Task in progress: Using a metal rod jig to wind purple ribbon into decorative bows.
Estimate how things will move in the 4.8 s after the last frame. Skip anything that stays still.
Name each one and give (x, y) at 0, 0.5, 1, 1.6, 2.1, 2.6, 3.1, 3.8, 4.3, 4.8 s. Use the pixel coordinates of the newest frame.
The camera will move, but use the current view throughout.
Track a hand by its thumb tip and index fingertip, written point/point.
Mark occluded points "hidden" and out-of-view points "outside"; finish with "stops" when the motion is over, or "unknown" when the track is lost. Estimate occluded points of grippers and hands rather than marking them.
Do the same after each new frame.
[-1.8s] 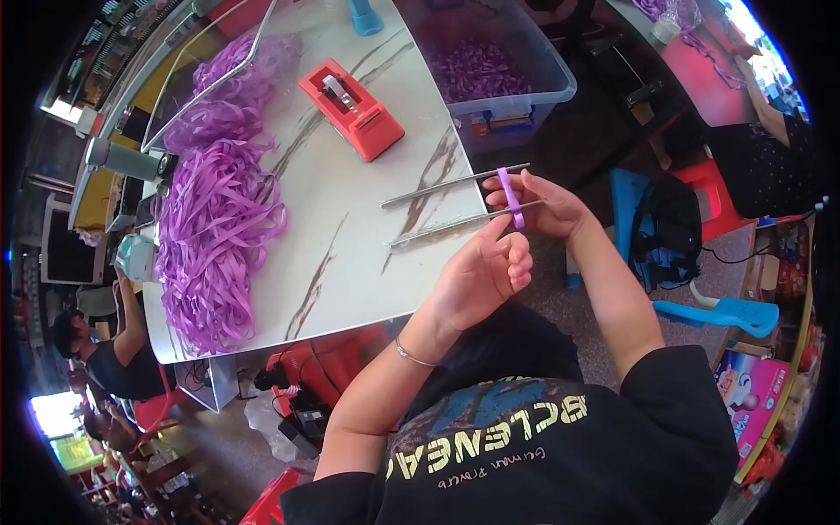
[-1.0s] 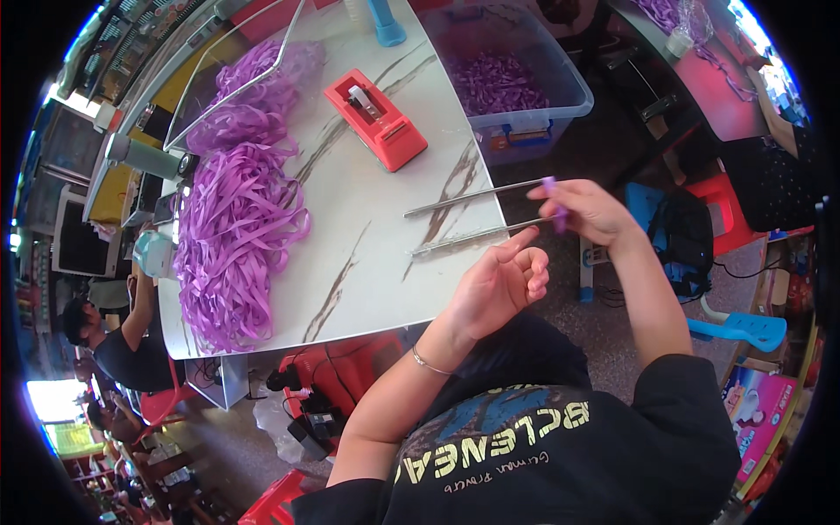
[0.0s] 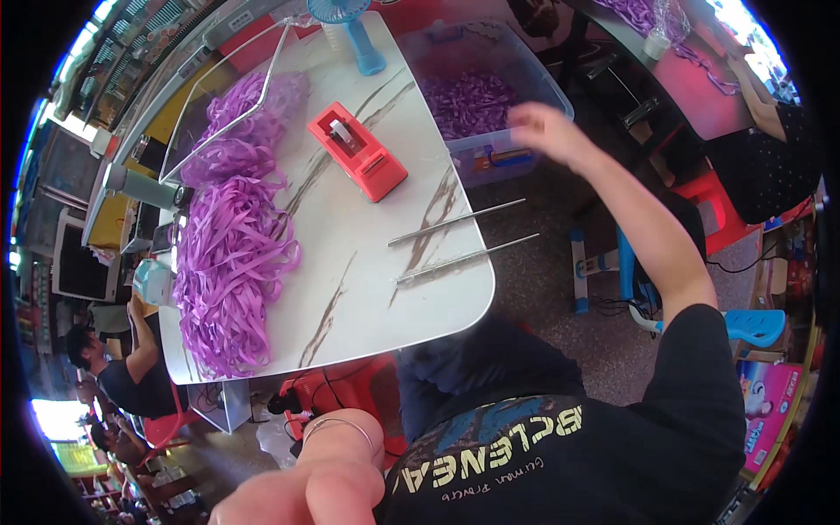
right hand: (514, 132)/(510, 118) (507, 151)/(498, 148) (428, 290)/(424, 282) (421, 270)/(419, 261) (421, 262)/(428, 253) (416, 260)/(425, 252) (421, 248)/(423, 258) (547, 338)/(540, 328) (480, 385)/(468, 362) (476, 384)/(478, 377)

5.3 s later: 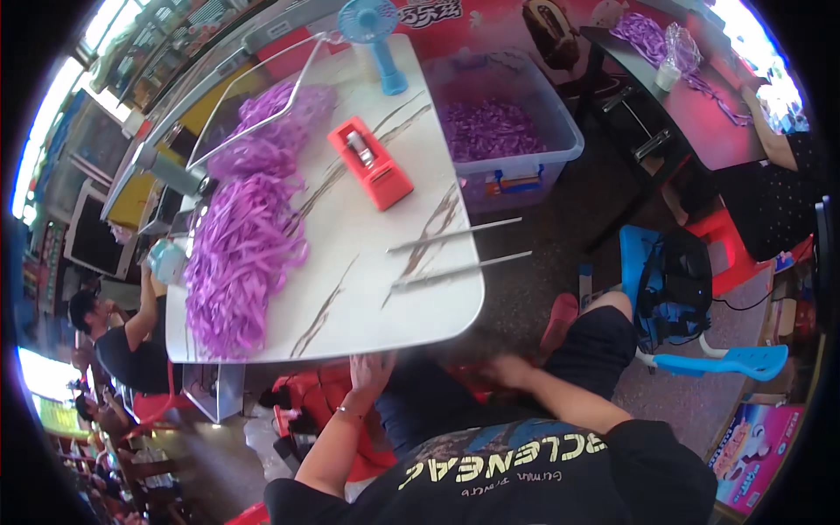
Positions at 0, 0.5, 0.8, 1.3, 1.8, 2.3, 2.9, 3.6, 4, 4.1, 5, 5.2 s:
purple ribbon: hidden hidden hidden hidden hidden hidden (347, 239) (548, 331) (553, 313) (551, 321) (565, 279) (547, 281)
left hand: (395, 352)/(383, 337) (369, 334)/(364, 331) (384, 348)/(381, 338) (371, 348)/(362, 334) (345, 335)/(362, 318) (313, 228)/(307, 229) (352, 272)/(350, 270) (505, 275)/(513, 283) (506, 315)/(507, 317) (516, 320)/(523, 316) (566, 269)/(569, 274) (529, 239)/(538, 247)
right hand: (484, 372)/(485, 370) (593, 338)/(602, 317) (598, 334)/(606, 315) (594, 329)/(601, 310) (599, 318)/(606, 298) (600, 317)/(608, 300) (601, 317)/(608, 301) (588, 331)/(543, 261) (571, 308)/(575, 290) (568, 312)/(576, 293) (547, 314)/(535, 293) (539, 342)/(531, 342)

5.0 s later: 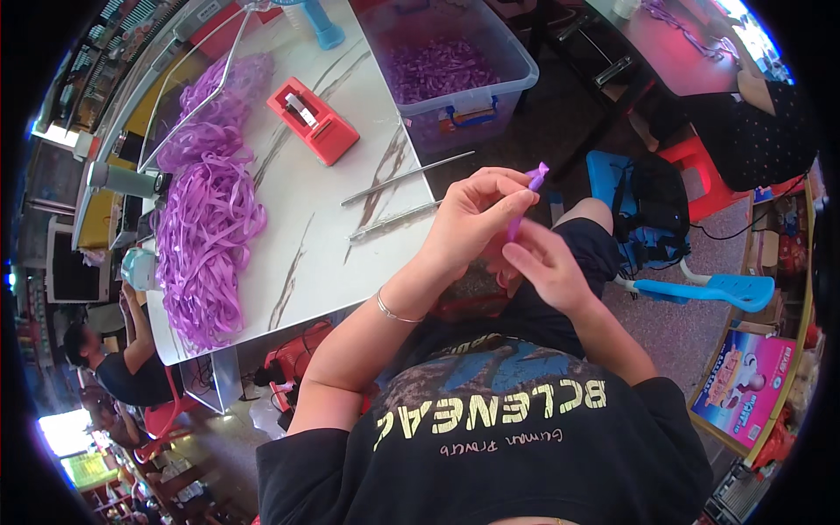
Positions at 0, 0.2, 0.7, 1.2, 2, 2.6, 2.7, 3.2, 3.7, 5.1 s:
purple ribbon: (525, 207) (507, 211) (489, 222) (472, 229) (454, 234) (460, 209) (465, 212) (479, 222) (477, 233) (483, 265)
left hand: (524, 196)/(528, 202) (478, 169)/(489, 176) (401, 187)/(412, 193) (404, 127)/(408, 130) (382, 128)/(391, 127) (349, 163)/(351, 167) (351, 172)/(352, 176) (371, 191)/(374, 199) (375, 192)/(377, 205) (411, 210)/(417, 217)
right hand: (511, 245)/(496, 225) (510, 274)/(502, 275) (559, 272)/(558, 261) (525, 332)/(526, 328) (517, 334)/(510, 328) (556, 290)/(555, 284) (559, 284)/(561, 273) (573, 267)/(579, 243) (568, 268)/(570, 250) (555, 277)/(555, 257)

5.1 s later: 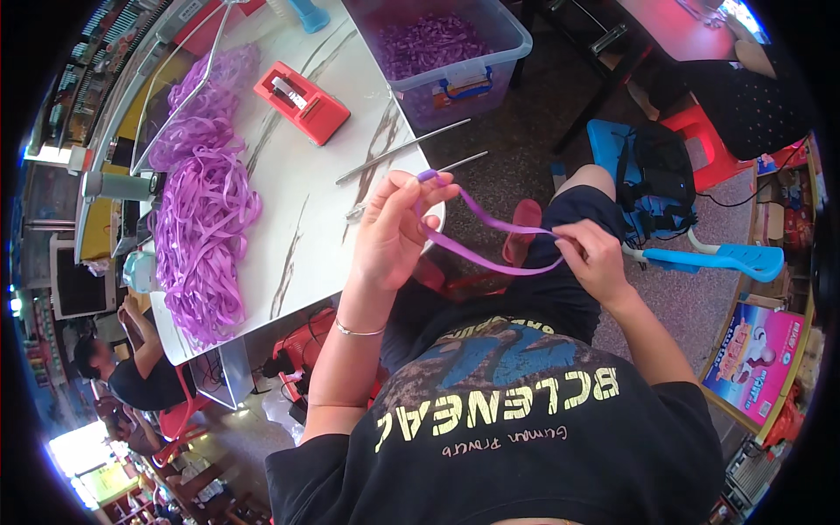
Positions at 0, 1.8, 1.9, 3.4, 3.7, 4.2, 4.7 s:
purple ribbon: (486, 236) (476, 228) (476, 228) (496, 236) (504, 232) (496, 148) (467, 156)
left hand: (405, 182)/(412, 189) (456, 217)/(456, 229) (456, 217)/(456, 230) (484, 239)/(482, 237) (482, 218)/(486, 212) (435, 108)/(437, 109) (442, 117)/(440, 116)
right hand: (561, 246)/(560, 226) (501, 223)/(502, 214) (501, 222)/(501, 214) (507, 219)/(505, 230) (520, 205)/(517, 215) (501, 133)/(494, 136) (478, 140)/(470, 140)

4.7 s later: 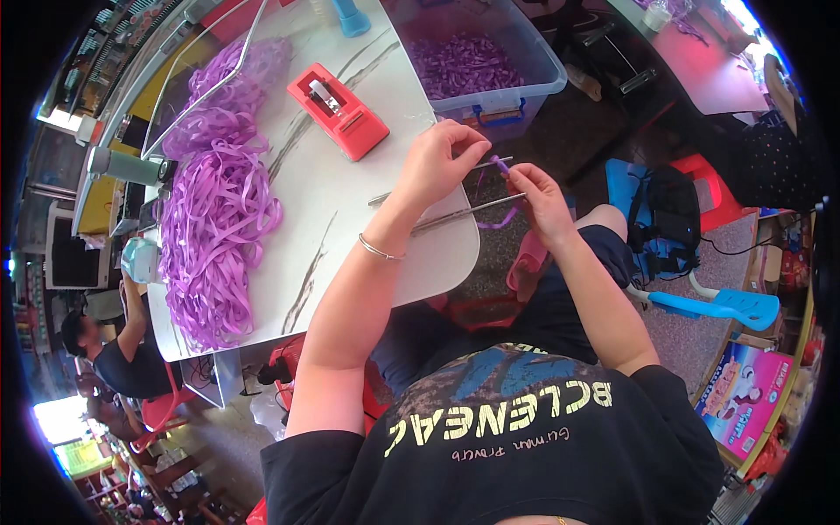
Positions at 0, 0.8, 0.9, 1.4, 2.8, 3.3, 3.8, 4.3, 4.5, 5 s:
purple ribbon: (501, 190) (494, 190) (495, 199) (504, 261) (542, 289) (519, 121) (497, 189) (512, 234) (500, 177) (493, 188)
left hand: (484, 148)/(480, 147) (486, 161)/(477, 156) (487, 160)/(477, 156) (484, 156)/(475, 155) (482, 154)/(476, 154) (486, 163)/(480, 164) (475, 157)/(475, 161) (482, 166)/(479, 164) stops
right hand: (514, 175)/(505, 174) (507, 222)/(496, 223) (507, 238)/(496, 238) (531, 360)/(526, 354) (584, 433)/(567, 405) outside (461, 126)/(451, 139) (545, 313)/(526, 307) (520, 154)/(500, 151) (495, 194)/(486, 198)

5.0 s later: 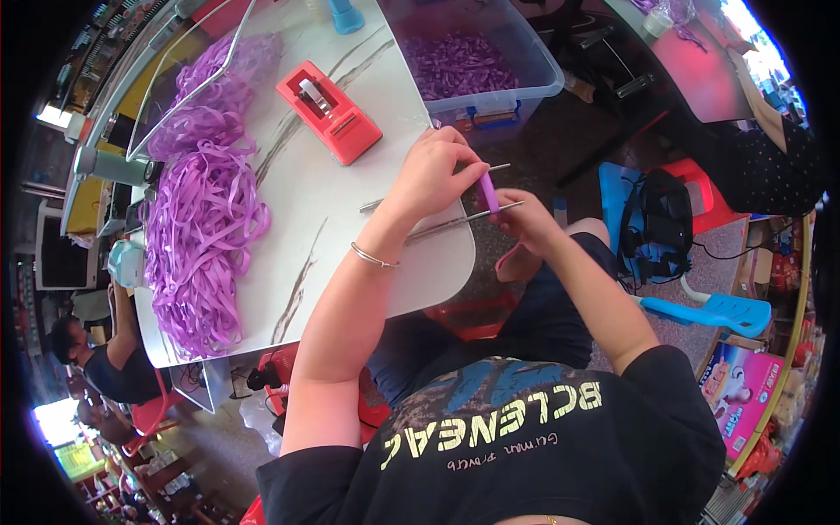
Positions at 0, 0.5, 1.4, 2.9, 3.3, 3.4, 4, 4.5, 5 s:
left hand: (480, 167)/(473, 165) (483, 167)/(475, 165) (485, 239)/(499, 222) (488, 247)/(502, 215) (488, 250)/(502, 223) (487, 248)/(502, 221) (490, 249)/(507, 216) (490, 252)/(505, 219) (491, 253)/(512, 213)
right hand: (489, 199)/(480, 203) (494, 217)/(489, 217) (518, 193)/(524, 222) (355, 130)/(372, 130) (438, 148)/(450, 150) (453, 158)/(465, 159) (494, 190)/(506, 180) (494, 191)/(513, 178) (505, 170)/(491, 176)

